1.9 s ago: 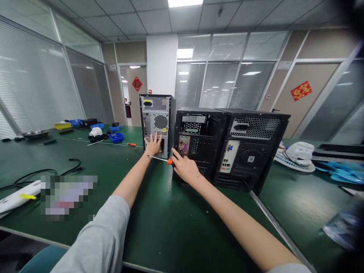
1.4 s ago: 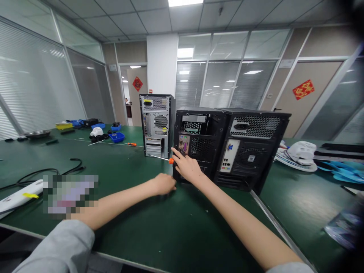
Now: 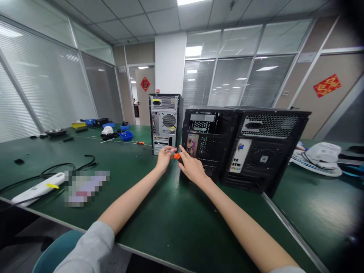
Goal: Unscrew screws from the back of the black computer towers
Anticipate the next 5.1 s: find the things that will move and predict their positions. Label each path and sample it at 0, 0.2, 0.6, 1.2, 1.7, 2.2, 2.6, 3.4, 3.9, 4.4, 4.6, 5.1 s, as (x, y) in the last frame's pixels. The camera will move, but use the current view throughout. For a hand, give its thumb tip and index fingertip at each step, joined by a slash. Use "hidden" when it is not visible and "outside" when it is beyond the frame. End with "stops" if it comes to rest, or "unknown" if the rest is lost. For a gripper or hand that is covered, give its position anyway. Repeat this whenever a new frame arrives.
screwdriver with orange and black handle: (176, 156) (177, 156) (184, 154) (202, 161) (201, 162) (201, 162) (204, 162) (207, 161) (209, 157) (205, 155) (203, 156) (191, 154)
left hand: (175, 149)/(174, 149) (180, 146)/(179, 146) (178, 144)/(176, 143) (177, 144)/(176, 143) (178, 146)/(177, 144) (178, 146)/(177, 144) (180, 147)/(179, 145) (183, 148)/(182, 144) (184, 141)/(183, 133) (186, 142)/(184, 129) (186, 142)/(184, 129) (190, 145)/(184, 128)
right hand: (180, 163)/(178, 155) (179, 163)/(178, 156) (187, 160)/(185, 156) (202, 165)/(204, 163) (201, 167)/(202, 164) (203, 166)/(204, 161) (205, 167)/(210, 161) (208, 167)/(213, 163) (209, 162)/(213, 160) (205, 159)/(205, 164) (202, 157)/(200, 163) (190, 153)/(187, 161)

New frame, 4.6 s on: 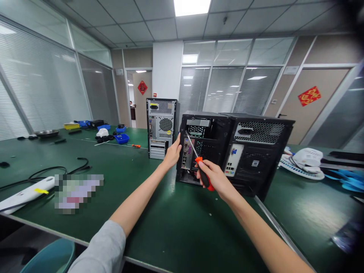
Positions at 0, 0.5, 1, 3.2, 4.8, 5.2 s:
screwdriver with orange and black handle: (198, 161) (187, 159) (186, 157) (180, 148) (182, 142) (182, 140)
left hand: (183, 146)/(181, 133) (186, 150)/(181, 133) (186, 149)/(181, 133) (177, 152)/(177, 144) (177, 148)/(178, 139) (177, 142)/(176, 134)
right hand: (198, 161)/(196, 167) (186, 157)/(183, 165) (185, 155)/(181, 162) (180, 149)/(175, 147) (184, 140)/(183, 136) (184, 140)/(179, 136)

